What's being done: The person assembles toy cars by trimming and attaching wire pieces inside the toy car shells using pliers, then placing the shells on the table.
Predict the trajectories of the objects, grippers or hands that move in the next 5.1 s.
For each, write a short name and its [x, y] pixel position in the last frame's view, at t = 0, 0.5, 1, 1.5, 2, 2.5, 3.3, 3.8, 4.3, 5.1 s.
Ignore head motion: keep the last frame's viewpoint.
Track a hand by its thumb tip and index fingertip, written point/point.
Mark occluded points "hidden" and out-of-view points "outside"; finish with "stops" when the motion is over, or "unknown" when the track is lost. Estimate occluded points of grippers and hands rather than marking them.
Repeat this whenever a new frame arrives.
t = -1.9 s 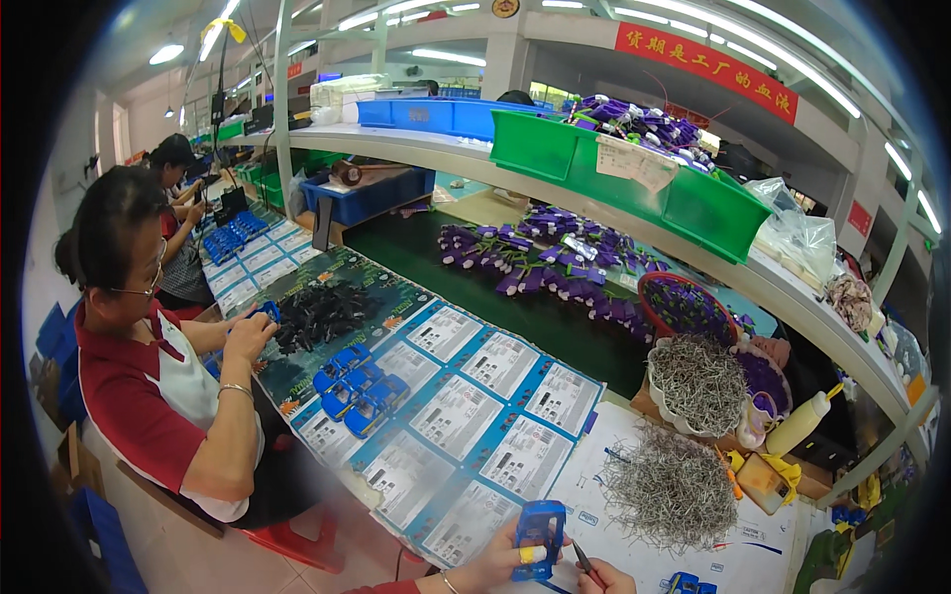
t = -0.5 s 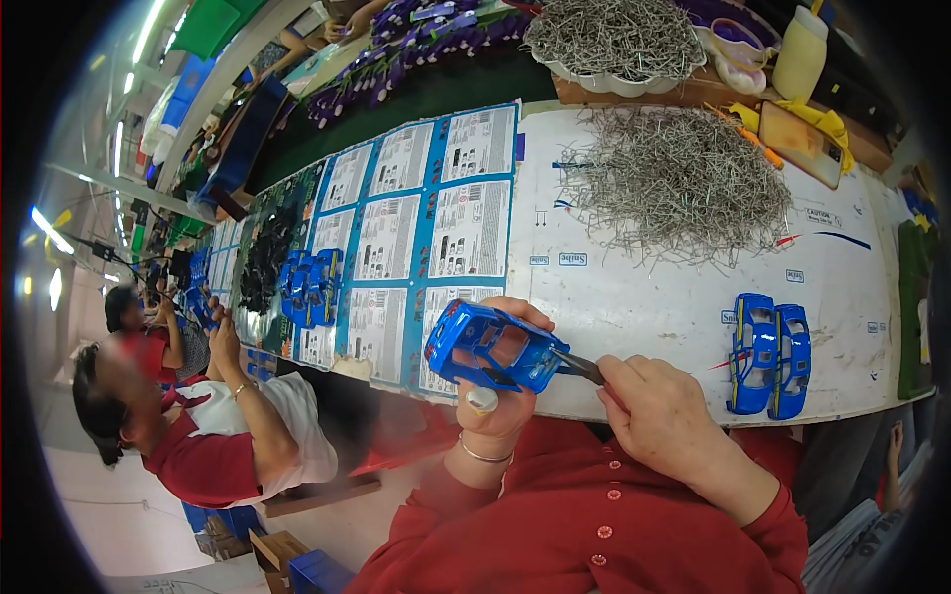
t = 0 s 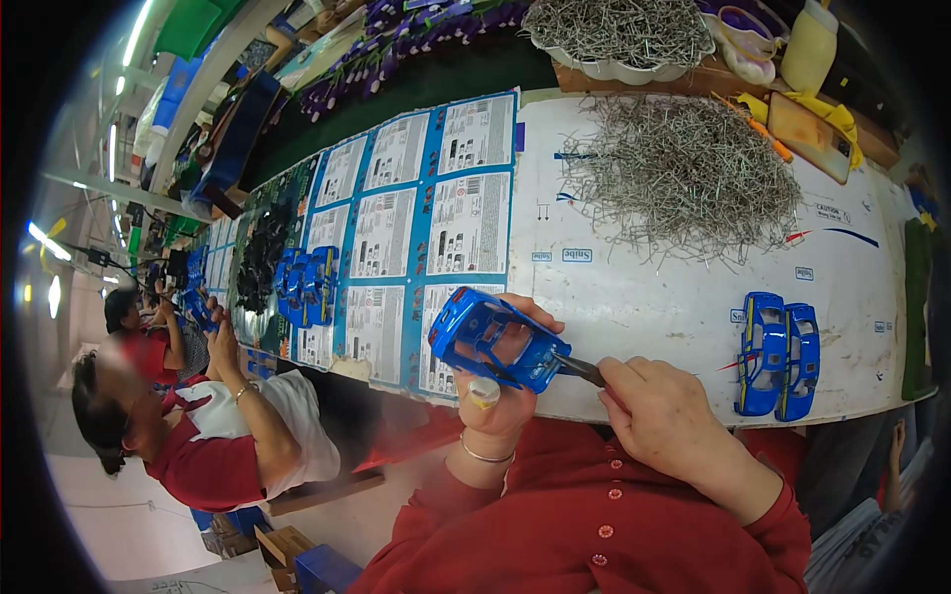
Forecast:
red-handled pliers: [590, 373] [587, 361] [580, 353] [576, 344] [585, 349] [589, 353] [577, 354] [570, 344] [580, 348] [618, 406]
blue toy car shell: [499, 342] [507, 315] [504, 308] [513, 309] [519, 310] [518, 309] [521, 311] [526, 307] [522, 308] [518, 305]
left hand: [477, 395]/[502, 302] [534, 347]/[513, 285] [532, 336]/[520, 284] [535, 340]/[503, 277] [541, 335]/[531, 288] [539, 342]/[532, 290] [538, 345]/[531, 292] [543, 344]/[520, 273] [544, 343]/[530, 284] [481, 306]/[522, 279]
right hand: [608, 398]/[609, 377] [613, 385]/[614, 369] [614, 379]/[612, 362] [615, 370]/[613, 354] [610, 377]/[618, 358] [605, 388]/[621, 366] [617, 383]/[618, 369] [618, 367]/[617, 352] [619, 370]/[620, 356] [635, 430]/[628, 396]

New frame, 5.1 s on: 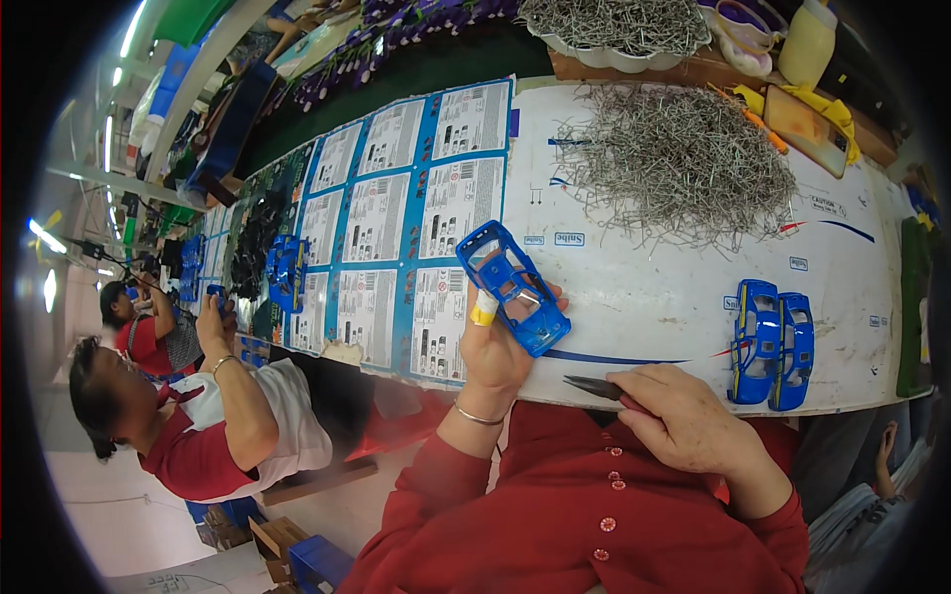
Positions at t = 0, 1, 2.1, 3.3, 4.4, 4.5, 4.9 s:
red-handled pliers: [611, 391] [826, 345] [687, 275] [690, 291] [687, 288] [689, 305] [663, 349]
blue toy car shell: [511, 288] [342, 283] stops
blue toy car shell: [755, 342] [755, 342] [520, 285] [516, 309] [532, 322] [561, 327] [591, 340]
left hand: [474, 290]/[515, 264] [490, 295]/[486, 256] [495, 283]/[498, 246] [498, 343]/[534, 274] [522, 381]/[547, 269] [561, 395]/[571, 277] [597, 395]/[597, 291]
right hand: [628, 415]/[621, 382] [818, 368]/[821, 347] [694, 297]/[702, 284] [728, 299]/[716, 273] [716, 307]/[712, 294] [706, 327]/[705, 306] [673, 376]/[673, 347]

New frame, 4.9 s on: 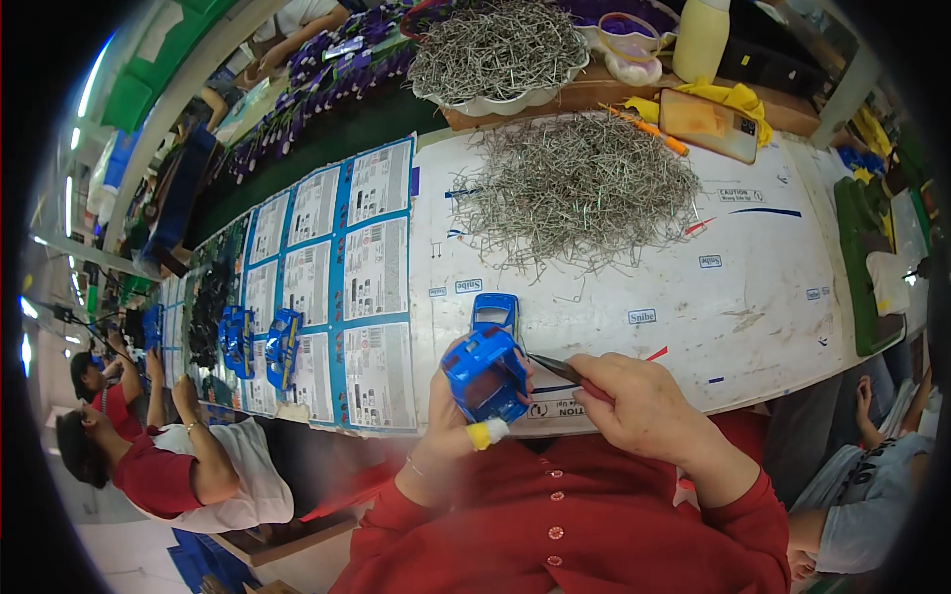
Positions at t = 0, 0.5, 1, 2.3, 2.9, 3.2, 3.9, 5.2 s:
red-handled pliers: [569, 373] [565, 385] [567, 386] [511, 390] [502, 386] [506, 388] [498, 378] [491, 371]
blue toy car shell: [486, 377] [453, 372] [452, 376] hidden [407, 359] stops
left hand: [502, 425]/[494, 331] [444, 423]/[476, 320] [440, 423]/[475, 322] unknown
right hand: [584, 396]/[578, 370] [577, 411]/[576, 390] [578, 409]/[572, 384] [540, 412]/[527, 384] [531, 410]/[525, 387] [537, 413]/[531, 389] [548, 399]/[524, 371] [536, 390]/[524, 363]

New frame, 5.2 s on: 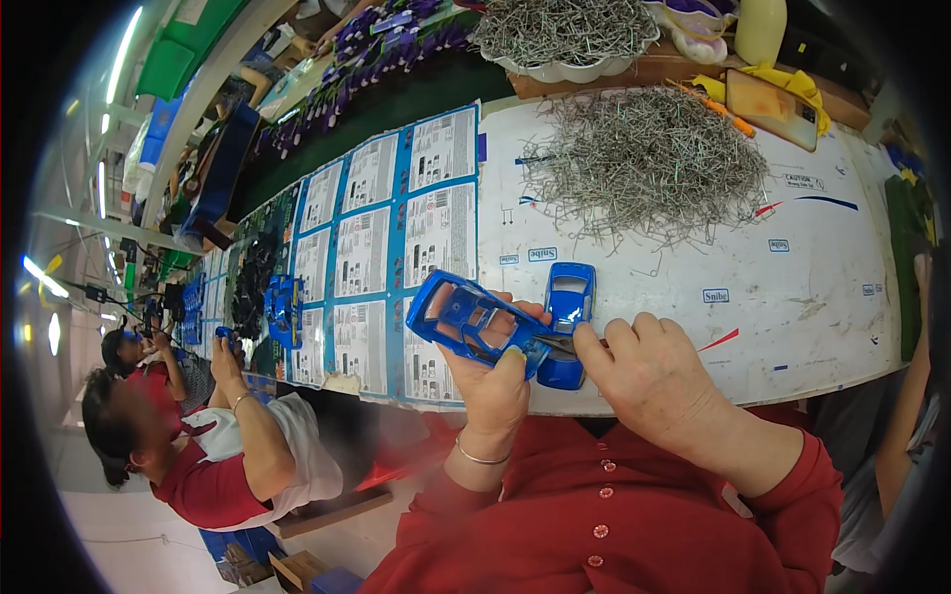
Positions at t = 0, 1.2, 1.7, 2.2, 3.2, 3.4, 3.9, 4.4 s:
red-handled pliers: [565, 345] [569, 349] [565, 345] [566, 344] [696, 303] [691, 290] [672, 302] [696, 308]
blue toy car shell: [478, 324] [484, 328] [509, 320] [512, 319] [347, 301] [345, 313] stops
blue toy car shell: [566, 322] [566, 322] [566, 322] [566, 322] [566, 322] [566, 322] [538, 317] [610, 301]
left hand: [520, 354]/[461, 289] [524, 359]/[492, 302] [532, 359]/[482, 288] [532, 358]/[489, 291] [371, 321]/[331, 292] [484, 326]/[451, 283] [547, 352]/[533, 274] [607, 323]/[617, 256]
right hand: [610, 366]/[601, 337] [606, 380]/[601, 347] [613, 362]/[615, 347] [613, 361]/[616, 349] [705, 331]/[710, 314] [703, 318]/[709, 296] [704, 329]/[694, 302] [702, 328]/[709, 328]

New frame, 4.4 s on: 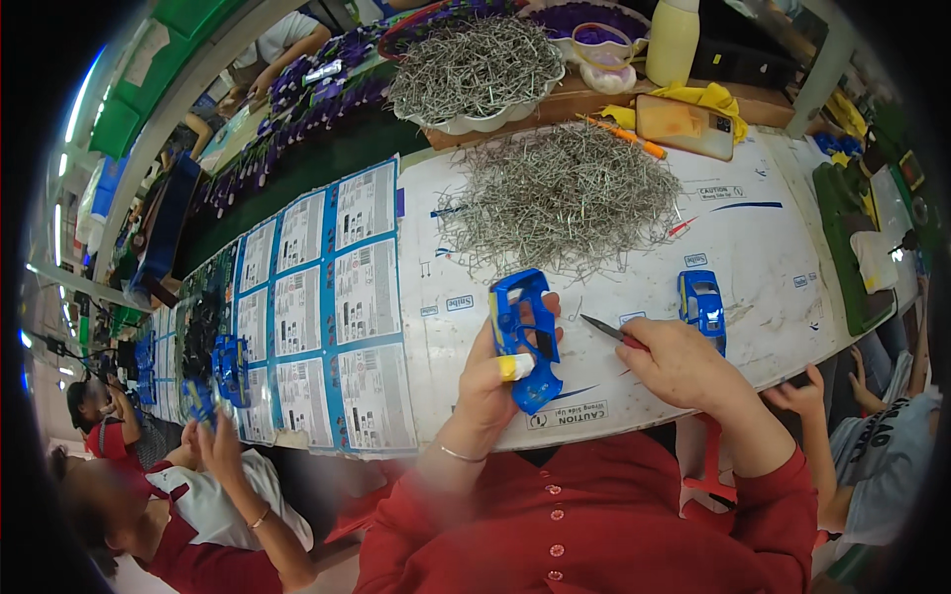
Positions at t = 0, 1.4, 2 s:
red-handled pliers: [615, 333] [570, 383] [533, 399]
blue toy car shell: [525, 340] [455, 340] [441, 356]
left hand: [523, 361]/[531, 295] [426, 346]/[451, 305] [419, 366]/[431, 315]
right hand: [622, 351]/[632, 349] [579, 405]/[582, 393] [552, 423]/[553, 404]

